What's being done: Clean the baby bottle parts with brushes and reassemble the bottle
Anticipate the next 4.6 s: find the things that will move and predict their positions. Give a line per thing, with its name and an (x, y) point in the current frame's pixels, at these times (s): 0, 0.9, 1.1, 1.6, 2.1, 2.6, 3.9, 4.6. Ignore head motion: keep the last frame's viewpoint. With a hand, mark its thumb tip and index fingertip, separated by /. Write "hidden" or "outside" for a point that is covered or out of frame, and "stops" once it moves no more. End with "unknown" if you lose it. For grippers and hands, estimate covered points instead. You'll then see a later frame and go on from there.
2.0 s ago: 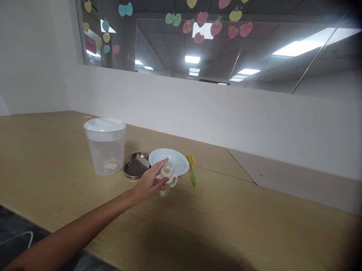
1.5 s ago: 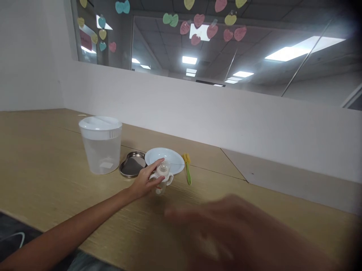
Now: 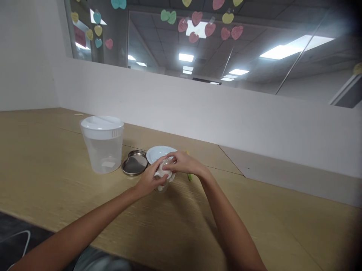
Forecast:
clear bottle cap: (165, 164) (170, 157) (179, 146) (169, 161) hidden hidden hidden hidden
white screw collar ring: (163, 172) (166, 171) (166, 170) (166, 171) (166, 170) (167, 170) (183, 139) (171, 158)
clear silicone nipple: hidden (167, 165) (166, 165) (167, 165) (167, 164) (168, 165) (189, 137) (175, 155)
bottle straw with white weight: hidden hidden hidden hidden hidden hidden (173, 152) (164, 160)
left hand: (168, 175)/(167, 156) (168, 177)/(166, 160) (167, 177)/(165, 161) (167, 177)/(166, 162) (168, 177)/(163, 156) (169, 187)/(167, 159) stops
right hand: (163, 168)/(163, 162) (167, 158)/(168, 153) (177, 150)/(178, 143) (169, 160)/(171, 162) (162, 171)/(161, 163) (164, 173)/(162, 165) (192, 136)/(191, 135) (175, 150)/(174, 152)

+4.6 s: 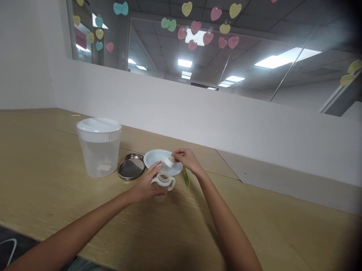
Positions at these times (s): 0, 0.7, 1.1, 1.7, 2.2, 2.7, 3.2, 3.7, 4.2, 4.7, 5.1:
white screw collar ring: (169, 162) (171, 158) (175, 156) (184, 187) (182, 180) (180, 176) (176, 170) (170, 144) (174, 139) (171, 141) (161, 149)
clear silicone nipple: (173, 159) (176, 157) (180, 154) (184, 181) (182, 174) (180, 171) (177, 164) (178, 142) (185, 137) (181, 140) (181, 144)
left hand: (165, 193)/(166, 165) (164, 193)/(166, 167) (165, 192)/(165, 168) (163, 194)/(165, 171) (163, 194)/(166, 172) (164, 194)/(167, 173) (164, 196)/(165, 166) (176, 150)/(175, 137) (179, 145)/(179, 134) (177, 149)/(176, 136) (166, 154)/(165, 147)
right hand: (173, 154)/(172, 156) (176, 153)/(176, 155) (179, 149)/(180, 152) (177, 181)/(182, 180) (175, 171)/(183, 170) (172, 167)/(180, 170) (172, 160)/(175, 165) (175, 141)/(177, 140) (179, 143)/(177, 137) (178, 141)/(177, 139) (179, 148)/(177, 144)

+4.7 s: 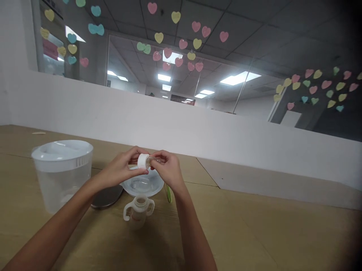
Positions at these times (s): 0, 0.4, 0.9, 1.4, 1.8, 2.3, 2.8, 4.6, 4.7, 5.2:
white screw collar ring: (143, 162) (137, 167) (137, 183) (136, 187) stops
clear silicone nipple: (151, 161) (155, 162) (154, 182) (151, 186) stops
yellow sponge brush with green handle: (168, 192) (168, 192) (168, 192) (168, 192) (168, 192) (168, 192) (168, 192) (167, 181) (170, 182) (178, 186)
left hand: (148, 170)/(149, 156) (142, 173)/(141, 164) (140, 184)/(134, 183) (138, 188)/(132, 187) (137, 189)/(130, 190) (138, 189)/(131, 189) (137, 190)/(131, 190) (143, 174)/(147, 168) (130, 154)/(134, 147) unknown
right hand: (150, 160)/(149, 158) (155, 165)/(153, 160) (153, 179)/(156, 178) (157, 172)/(157, 172) (163, 164)/(162, 164) (163, 160)/(162, 162) (165, 166)/(165, 168) (162, 195)/(162, 201) (164, 194)/(164, 199) (168, 193)/(169, 196)

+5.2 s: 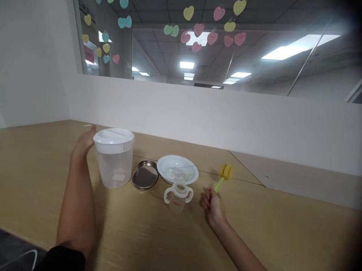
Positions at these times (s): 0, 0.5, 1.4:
yellow sponge brush with green handle: (221, 181) (218, 181) (210, 183)
translucent pitcher with white lid: (115, 157) (121, 151) (150, 153)

